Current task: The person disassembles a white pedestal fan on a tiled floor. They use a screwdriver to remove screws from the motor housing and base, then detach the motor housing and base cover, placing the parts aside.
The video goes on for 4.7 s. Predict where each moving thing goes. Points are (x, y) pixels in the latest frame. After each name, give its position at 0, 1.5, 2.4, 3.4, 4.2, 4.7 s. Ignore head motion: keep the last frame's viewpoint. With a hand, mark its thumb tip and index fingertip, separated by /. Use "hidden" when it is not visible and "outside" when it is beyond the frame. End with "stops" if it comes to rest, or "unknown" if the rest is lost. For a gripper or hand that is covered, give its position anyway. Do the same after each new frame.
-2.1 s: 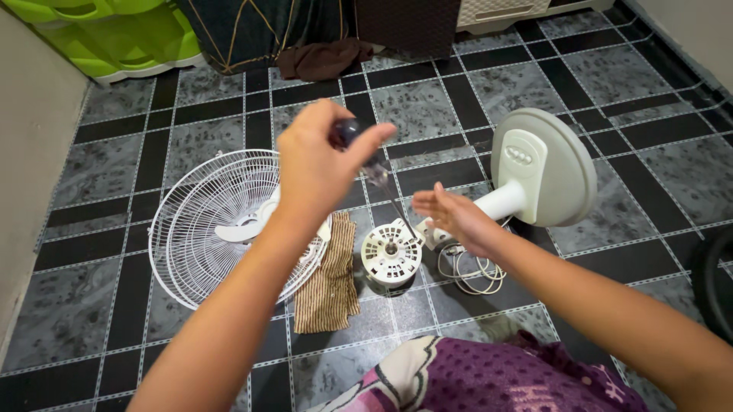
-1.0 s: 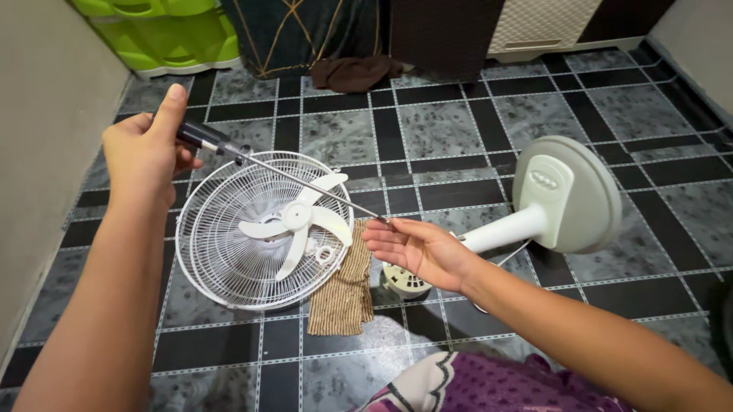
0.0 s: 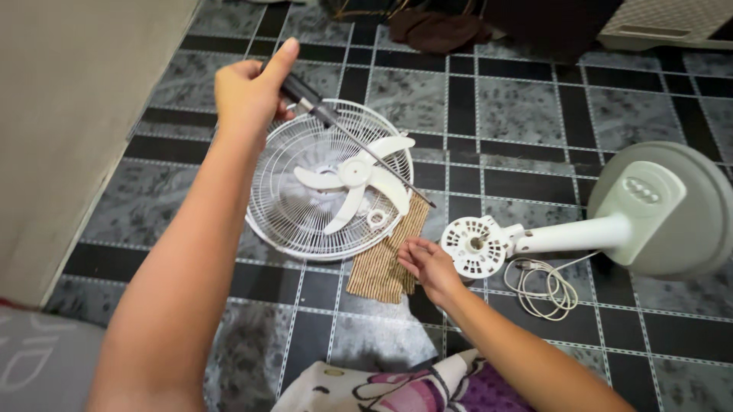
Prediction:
black-handled screwdriver: (347, 134) (502, 215) (463, 252) (490, 262) stops
white vented motor cover: (474, 246) (474, 246) (474, 246) (484, 245) (490, 244) (491, 244)
left hand: (290, 43)/(283, 86) (414, 132)/(401, 154) (446, 191)/(432, 188) (459, 211)/(458, 215) (478, 204)/(455, 217) (507, 215)/(494, 218)
right hand: (414, 245)/(409, 240) (493, 278)/(483, 274) (520, 250)/(510, 250) (513, 240)/(510, 251) (489, 245)/(506, 252) (524, 240)/(516, 228)

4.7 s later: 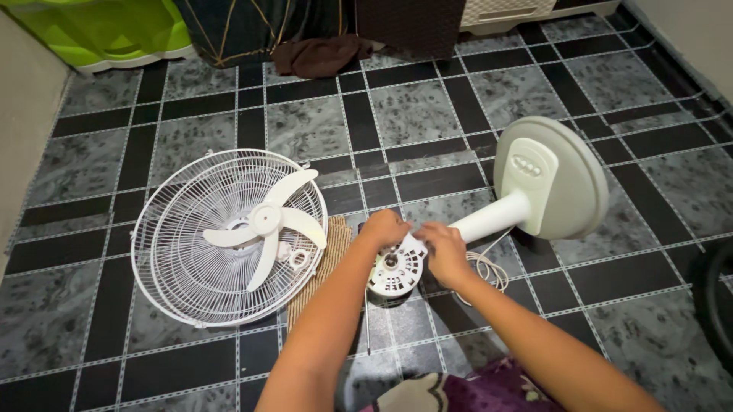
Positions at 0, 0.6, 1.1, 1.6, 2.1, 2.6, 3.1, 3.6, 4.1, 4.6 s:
left hand: (411, 226)/(402, 230) (418, 225)/(402, 233) (381, 244)/(375, 247) (383, 258)/(376, 261) (379, 245)/(365, 239) (433, 261)/(420, 223) (425, 275)/(426, 249) (428, 268)/(429, 245) (371, 242)/(370, 242) (382, 267)/(377, 273)
right hand: (430, 246)/(420, 237) (428, 251)/(417, 236) (426, 247)/(433, 243) (411, 251)/(413, 256) (426, 248)/(421, 253) (428, 249)/(422, 249) (425, 252)/(418, 250) (428, 245)/(424, 244) (409, 264)/(411, 273) (396, 260)/(402, 271)

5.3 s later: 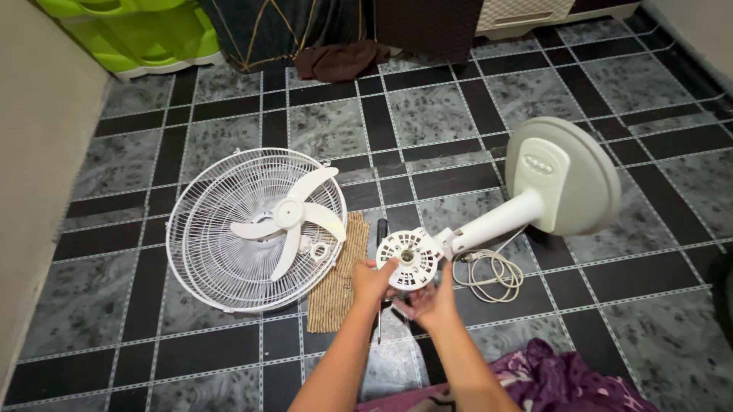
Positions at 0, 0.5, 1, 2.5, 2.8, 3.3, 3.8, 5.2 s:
left hand: (396, 260)/(380, 262) (417, 279)/(429, 244) (398, 286)/(421, 245) (439, 251)/(436, 240) (440, 265)/(436, 244) (441, 256)/(433, 243) (429, 268)/(431, 251) (418, 261)/(426, 240)
right hand: (446, 262)/(416, 270) (428, 260)/(401, 248) (421, 265)/(415, 251) (437, 258)/(409, 251) (438, 257)/(406, 247) (435, 253)/(406, 250) (441, 258)/(442, 224) (439, 251)/(439, 227)

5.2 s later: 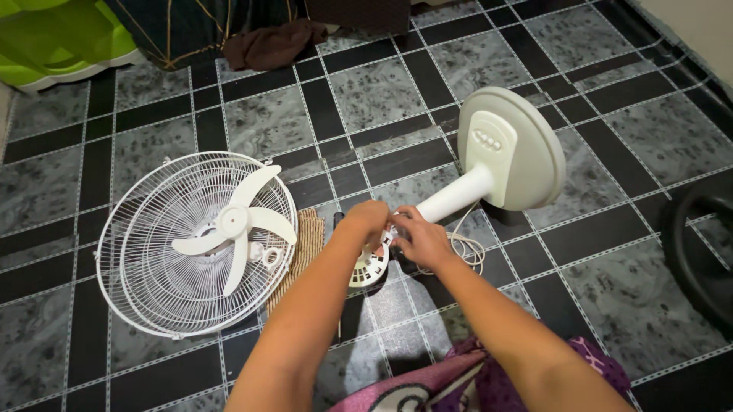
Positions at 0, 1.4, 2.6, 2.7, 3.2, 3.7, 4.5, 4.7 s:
white vented motor cover: (368, 261) (358, 257) (359, 259) (360, 259) (356, 257) (355, 256) (350, 256) (349, 255)
white fan stand with motor: (458, 193) (451, 199) (452, 200) (453, 200) (444, 198) stops
left hand: (374, 256)/(380, 232) (346, 253)/(333, 248) (341, 241)/(339, 244) (343, 242)/(342, 245) (328, 239)/(331, 240) (327, 236)/(337, 243) (352, 265)/(313, 220) (369, 293)/(314, 224)
right hand: (393, 244)/(390, 219) (350, 218)/(377, 220) (356, 234)/(356, 231) (359, 230)/(366, 226) (366, 208)/(370, 231) (374, 189)/(382, 210) (373, 229)/(376, 215) (364, 228)/(370, 213)

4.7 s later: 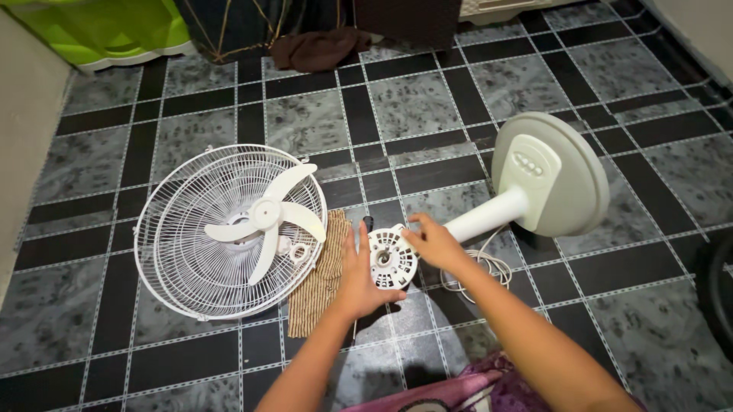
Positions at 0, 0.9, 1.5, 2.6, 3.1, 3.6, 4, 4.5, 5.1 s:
left hand: (404, 299)/(359, 223) (413, 295)/(370, 228) (413, 288)/(379, 222) (387, 253)/(380, 262) (380, 246)/(371, 255) (398, 312)/(364, 245) (408, 299)/(369, 251) (392, 304)/(375, 252) (380, 247)/(377, 261)
right hand: (404, 234)/(409, 220) (429, 233)/(416, 231) (435, 233)/(420, 236) (408, 238)/(413, 239) (414, 242)/(417, 243) (409, 228)/(418, 246) (406, 225)/(416, 245) (411, 233)/(424, 237) (411, 228)/(405, 236)

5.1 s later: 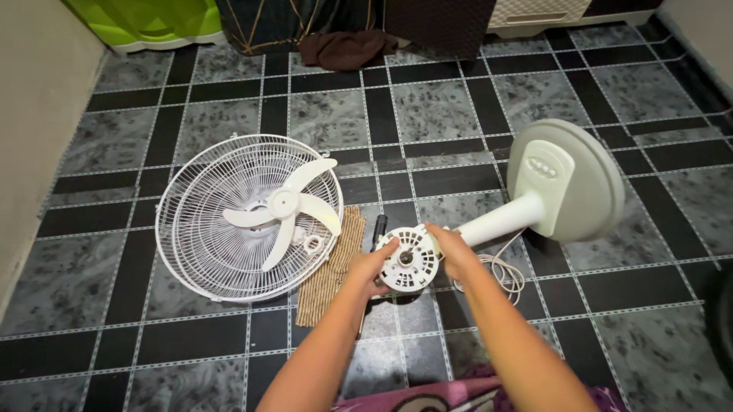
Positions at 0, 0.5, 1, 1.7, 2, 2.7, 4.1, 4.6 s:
left hand: (396, 242)/(391, 255) (398, 244)/(375, 237) (444, 290)/(454, 215) (434, 290)/(433, 242) (437, 287)/(437, 223) (450, 238)/(419, 235) (382, 263)/(384, 253) (379, 259)/(378, 248)
right hand: (427, 225)/(420, 233) (447, 230)/(435, 238) (428, 263)/(410, 264) (437, 254)/(412, 250) (438, 256)/(410, 250) (436, 267)/(406, 272) (434, 254)/(440, 253) (432, 253)/(440, 253)

